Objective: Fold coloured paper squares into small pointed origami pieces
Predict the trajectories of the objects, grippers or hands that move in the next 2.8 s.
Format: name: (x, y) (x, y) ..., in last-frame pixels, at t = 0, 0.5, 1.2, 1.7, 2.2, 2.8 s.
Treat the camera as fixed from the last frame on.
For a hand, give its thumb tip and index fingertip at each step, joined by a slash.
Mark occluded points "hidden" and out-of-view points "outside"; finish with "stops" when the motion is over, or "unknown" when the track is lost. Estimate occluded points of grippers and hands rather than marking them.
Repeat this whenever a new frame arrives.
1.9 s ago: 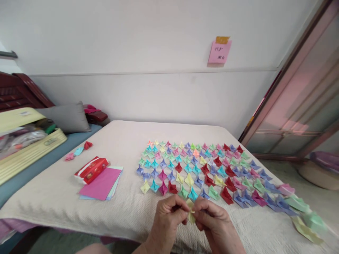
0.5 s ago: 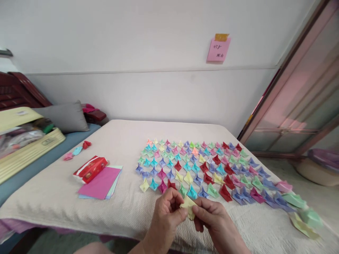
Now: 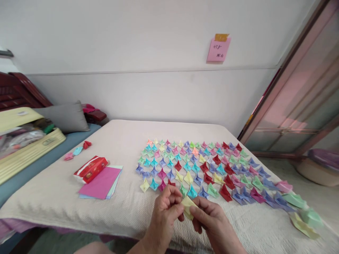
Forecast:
left hand: (184, 204)/(181, 199) (183, 205)/(181, 195) (180, 204)/(178, 185) (185, 198)/(189, 203) (185, 206)/(187, 207) (191, 212)/(186, 205)
right hand: (189, 204)/(192, 217) (188, 203)/(194, 218) (198, 202)/(194, 199) (191, 203)/(193, 212) (192, 206)/(193, 209) (195, 215)/(191, 221)

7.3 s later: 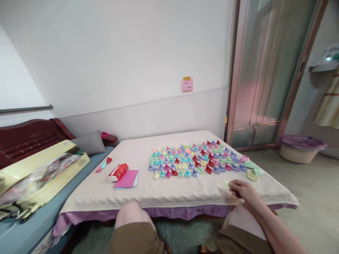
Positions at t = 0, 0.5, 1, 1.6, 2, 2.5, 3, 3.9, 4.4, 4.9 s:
pale yellow origami piece: (226, 183) (225, 184) (192, 171) (176, 171) (178, 172) (178, 173) (179, 170) stops
right hand: (226, 181)/(229, 187) (225, 181)/(229, 188) (194, 171)/(198, 175) (177, 170)/(180, 175) (181, 171)/(183, 176) (181, 176)/(181, 176) (180, 169)/(181, 170) (183, 174)/(179, 173) (182, 170)/(183, 171) (184, 168)/(185, 170)

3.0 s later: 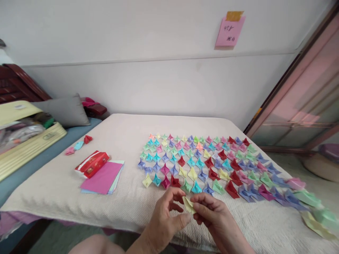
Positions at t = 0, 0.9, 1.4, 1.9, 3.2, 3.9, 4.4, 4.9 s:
pale yellow origami piece: (189, 205) (186, 203) (187, 204) (188, 203) (183, 204) stops
left hand: (191, 215)/(187, 198) (189, 208)/(182, 197) (180, 196)/(178, 192) (176, 193)/(178, 191) (181, 203)/(180, 192) (179, 204)/(182, 201) (175, 199)/(175, 193) (176, 199)/(182, 197)
right hand: (191, 202)/(192, 202) (196, 214)/(187, 212) (197, 207)/(198, 214) (200, 203)/(202, 208) (195, 213)/(187, 209) (191, 222)/(180, 214) (190, 221)/(180, 214) (191, 217)/(182, 211)

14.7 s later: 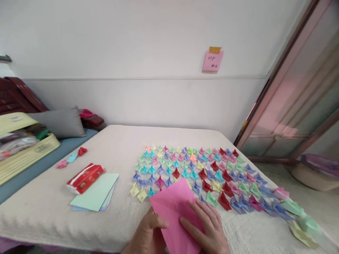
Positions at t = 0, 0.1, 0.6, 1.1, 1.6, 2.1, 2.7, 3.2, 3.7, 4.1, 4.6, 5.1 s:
bright pink paper square: (177, 214) (178, 215) (179, 203) (177, 216) (184, 227) (182, 212) (186, 215) (186, 222) (184, 218) (183, 217) (190, 206) (179, 216)
right hand: (190, 235)/(181, 220) (193, 231)/(183, 218) (192, 223)/(184, 211) (194, 243)/(185, 215) (193, 226)/(190, 213) (196, 215)/(194, 204) (199, 211)/(198, 216) (199, 209)/(203, 220) (194, 218)/(190, 218) (193, 215)/(191, 219) (201, 208)/(195, 207) (201, 227)/(186, 217)

